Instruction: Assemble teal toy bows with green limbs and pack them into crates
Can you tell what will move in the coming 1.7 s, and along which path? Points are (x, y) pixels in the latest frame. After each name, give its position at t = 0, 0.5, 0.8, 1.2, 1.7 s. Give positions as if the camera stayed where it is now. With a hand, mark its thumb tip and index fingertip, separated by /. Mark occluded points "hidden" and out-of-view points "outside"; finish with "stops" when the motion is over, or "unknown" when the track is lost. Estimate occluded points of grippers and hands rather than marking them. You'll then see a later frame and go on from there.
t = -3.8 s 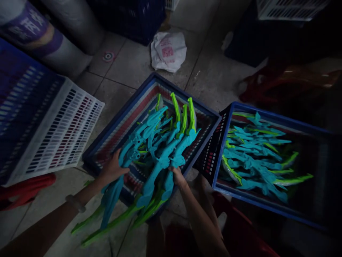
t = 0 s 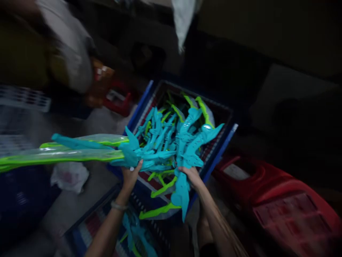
bunch of teal and green toy bows: (128, 152) (83, 203) outside outside outside
bunch of teal and green toy bows: (186, 157) (214, 156) (229, 161) (163, 171) outside
right hand: (179, 168)/(179, 164) (205, 175)/(208, 170) (223, 190)/(221, 175) (168, 222)/(167, 189) outside

